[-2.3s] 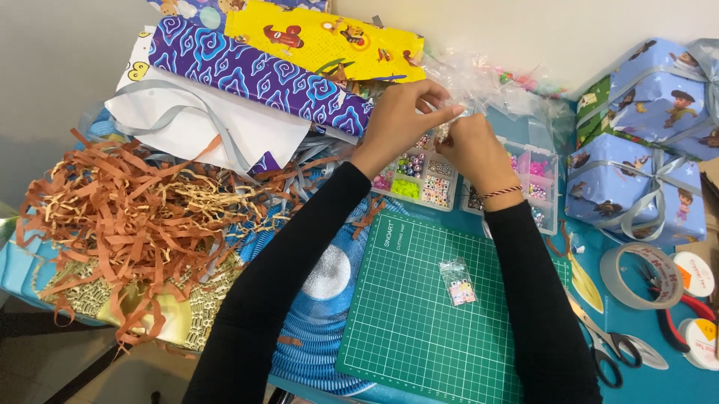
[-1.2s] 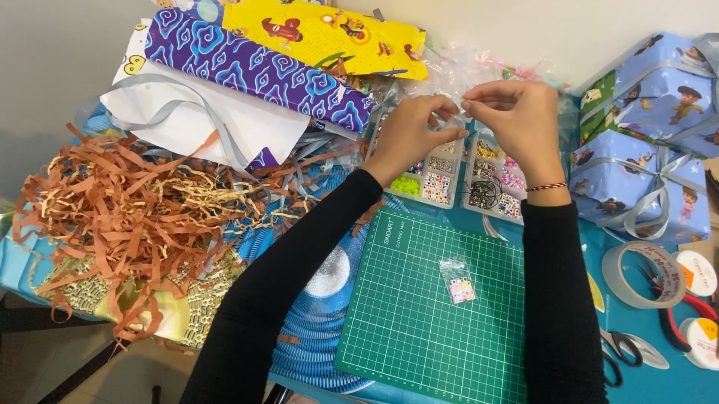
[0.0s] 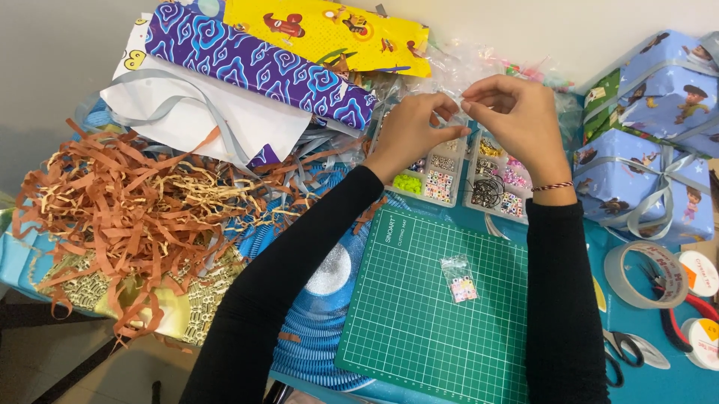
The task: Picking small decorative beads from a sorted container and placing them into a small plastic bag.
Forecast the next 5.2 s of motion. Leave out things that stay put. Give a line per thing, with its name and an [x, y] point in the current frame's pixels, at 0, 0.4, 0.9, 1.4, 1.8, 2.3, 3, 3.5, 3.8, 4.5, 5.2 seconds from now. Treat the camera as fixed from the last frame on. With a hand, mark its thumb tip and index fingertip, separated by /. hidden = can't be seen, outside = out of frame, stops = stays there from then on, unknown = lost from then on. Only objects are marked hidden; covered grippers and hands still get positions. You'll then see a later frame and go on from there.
small clear zip bag of white beads: [453, 120] [453, 117] [444, 94] [444, 97] [449, 103] [459, 110] [456, 124] [456, 123] [456, 121] [448, 117] [446, 113]
left hand: [468, 132]/[457, 116] [469, 125]/[455, 113] [460, 83]/[446, 73] [461, 86]/[447, 77] [463, 93]/[449, 87] [461, 122]/[459, 106] [467, 138]/[461, 115] [467, 137]/[460, 117] [465, 134]/[457, 116] [459, 121]/[450, 106] [459, 110]/[450, 101]
right hand: [466, 108]/[464, 93] [470, 98]/[472, 90] [450, 138]/[440, 143] [441, 136]/[440, 138] [445, 136]/[448, 141] [483, 111]/[483, 97] [472, 121]/[468, 108] [473, 116]/[465, 104] [479, 109]/[470, 95] [455, 141]/[455, 143] [444, 141]/[444, 146]

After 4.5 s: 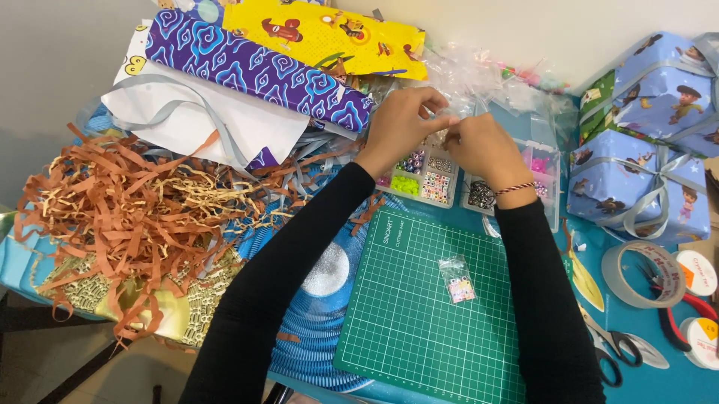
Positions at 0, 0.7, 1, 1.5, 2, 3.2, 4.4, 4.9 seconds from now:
right hand: [452, 143]/[452, 145] [441, 143]/[441, 148] [439, 145]/[442, 146] [438, 144]/[441, 143] [473, 114]/[468, 113] [464, 95]/[457, 93] [435, 146]/[442, 150] [440, 145]/[442, 148]

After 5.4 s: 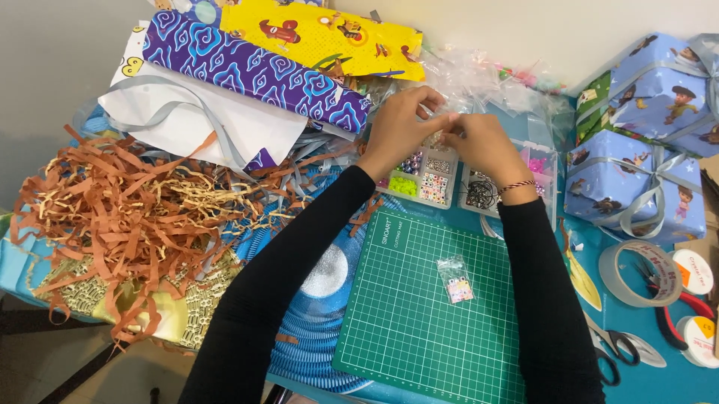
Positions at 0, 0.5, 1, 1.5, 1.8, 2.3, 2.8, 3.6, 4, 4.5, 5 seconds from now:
right hand: [442, 136]/[444, 137] [455, 92]/[457, 92] [463, 98]/[465, 89] [446, 145]/[438, 150] [445, 144]/[437, 149] [439, 145]/[437, 147] [434, 147]/[436, 148] [438, 146]/[438, 147] [464, 105]/[462, 104] [456, 99]/[454, 100] [458, 109]/[461, 103]

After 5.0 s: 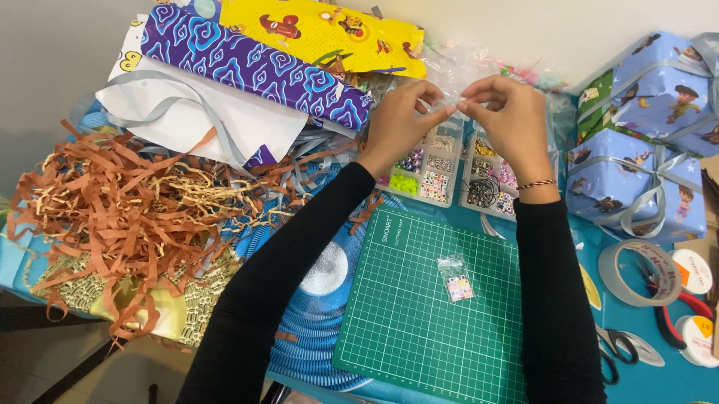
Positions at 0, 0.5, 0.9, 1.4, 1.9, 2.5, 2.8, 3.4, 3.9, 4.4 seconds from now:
left hand: [454, 108]/[441, 103] [452, 113]/[442, 101] [453, 113]/[442, 102] [452, 113]/[441, 103] [455, 118]/[443, 105] [459, 125]/[447, 109] [459, 120]/[446, 108] [440, 87]/[456, 72] [446, 81]/[459, 69] [453, 87]/[468, 76]
right hand: [459, 107]/[462, 100] [445, 141]/[433, 146] [440, 142]/[432, 148] [439, 147]/[438, 147] [452, 130]/[450, 127] [460, 97]/[454, 94] [466, 92]/[457, 90] [448, 117]/[446, 122] [433, 123]/[478, 131] [438, 120]/[444, 134]

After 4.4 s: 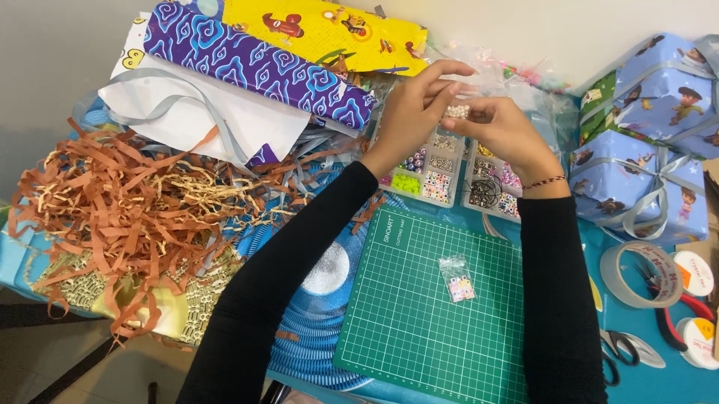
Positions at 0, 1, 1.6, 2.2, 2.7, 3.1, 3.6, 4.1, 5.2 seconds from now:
small clear zip bag of white beads: [458, 104] [482, 132] [448, 254] [445, 261] [444, 266] [443, 267] [446, 270] [444, 281] [440, 281]
left hand: [456, 87]/[471, 76] [493, 113]/[511, 94] [452, 241]/[467, 218] [452, 254]/[454, 252] [446, 255]/[451, 257] [453, 256]/[455, 257] [453, 260]/[451, 264] [454, 267]/[439, 260] [438, 237]/[418, 254]
right hand: [440, 120]/[446, 134] [521, 112]/[505, 127] [468, 247]/[459, 254] [463, 252]/[455, 256] [460, 256]/[455, 262] [459, 255]/[452, 262] [462, 256]/[462, 273] [456, 262]/[456, 269] [459, 111]/[475, 98]

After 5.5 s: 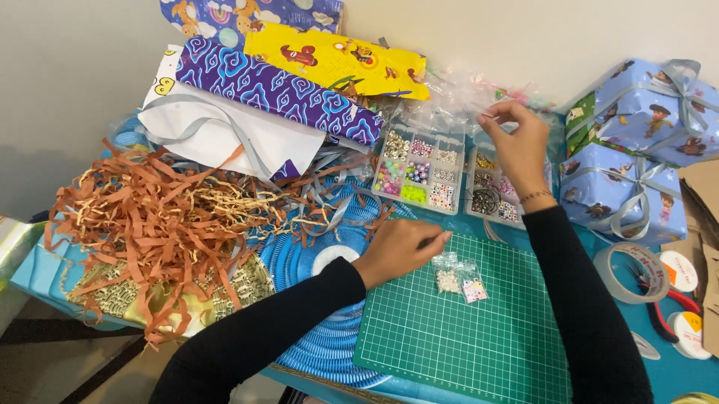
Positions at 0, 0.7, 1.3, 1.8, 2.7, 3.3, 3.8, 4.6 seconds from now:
small empty clear zip bag: [482, 122] [466, 271] [456, 260] [455, 251] [456, 250] [456, 258] [454, 259] [449, 263]
left hand: [445, 234]/[433, 246] [459, 283]/[463, 260] [458, 277]/[460, 251] [457, 265]/[459, 249] [461, 263]/[461, 249] [463, 277]/[462, 258] [460, 278]/[466, 249] [458, 286]/[463, 261]
right hand: [478, 124]/[484, 120] [465, 266]/[455, 263] [467, 258]/[464, 241] [487, 247]/[480, 245] [490, 245]/[476, 244] [466, 259]/[462, 258] [461, 267]/[459, 263] [459, 276]/[450, 271]

